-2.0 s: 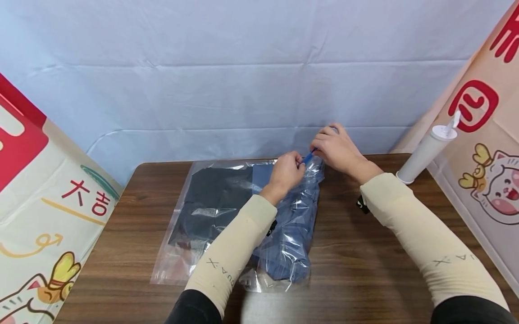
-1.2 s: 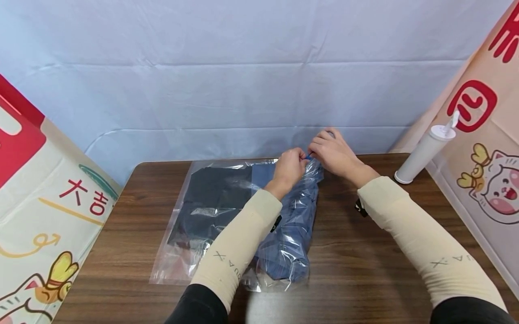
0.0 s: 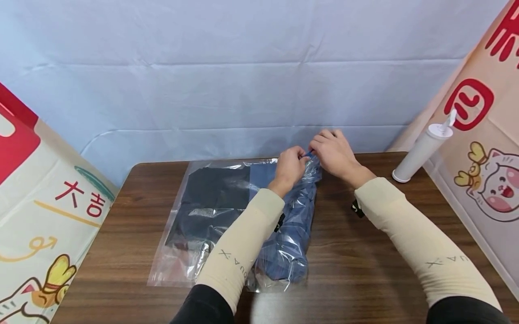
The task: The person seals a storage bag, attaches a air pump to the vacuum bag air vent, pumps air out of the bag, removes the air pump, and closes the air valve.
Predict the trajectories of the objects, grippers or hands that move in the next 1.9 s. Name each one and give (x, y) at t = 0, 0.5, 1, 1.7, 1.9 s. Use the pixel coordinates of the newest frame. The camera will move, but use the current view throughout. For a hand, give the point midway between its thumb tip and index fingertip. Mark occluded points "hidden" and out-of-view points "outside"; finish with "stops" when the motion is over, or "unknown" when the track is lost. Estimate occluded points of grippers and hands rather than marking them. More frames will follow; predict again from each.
right hand: (318, 149) (322, 147) (322, 146) (328, 144) (329, 143)

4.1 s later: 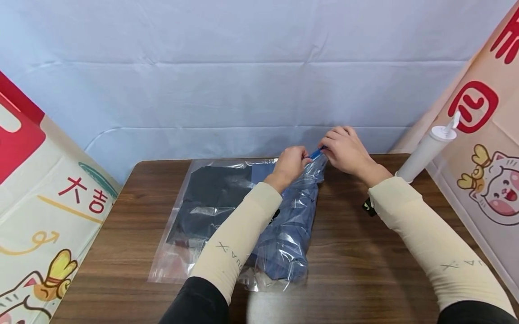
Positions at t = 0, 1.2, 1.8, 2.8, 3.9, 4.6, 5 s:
clear vacuum bag with blue zip and clothes inside: (238, 221) (239, 220) (241, 221) (247, 221) (250, 224) (253, 223) (260, 223)
left hand: (315, 160) (316, 158) (311, 162) (300, 171) (330, 163) (313, 168) (257, 190)
right hand: (327, 149) (322, 150) (323, 149) (324, 148) (328, 156) (338, 167) (351, 175)

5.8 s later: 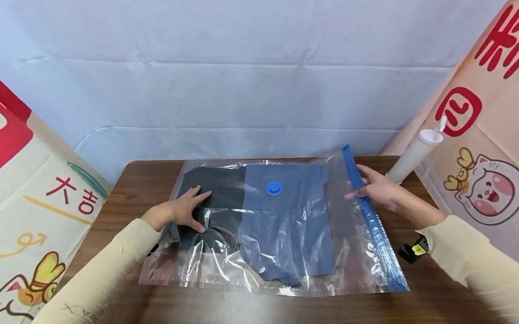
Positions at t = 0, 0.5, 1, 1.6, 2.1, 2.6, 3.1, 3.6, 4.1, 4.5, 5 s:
right hand: (361, 178) (360, 197) (336, 207) (334, 204) (334, 195) (310, 170) (287, 165) (277, 179) stops

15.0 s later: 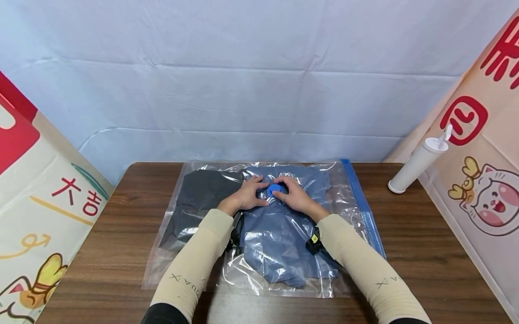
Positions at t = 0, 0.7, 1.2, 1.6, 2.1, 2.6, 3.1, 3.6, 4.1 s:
round blue valve cap: (275, 188) (275, 189) (274, 188) (275, 188) (274, 188) (276, 182) (290, 179) (326, 184) (371, 187)
right hand: (279, 187) (278, 188) (279, 189) (279, 189) (278, 188) (280, 183) (294, 180) (330, 186) (373, 189)

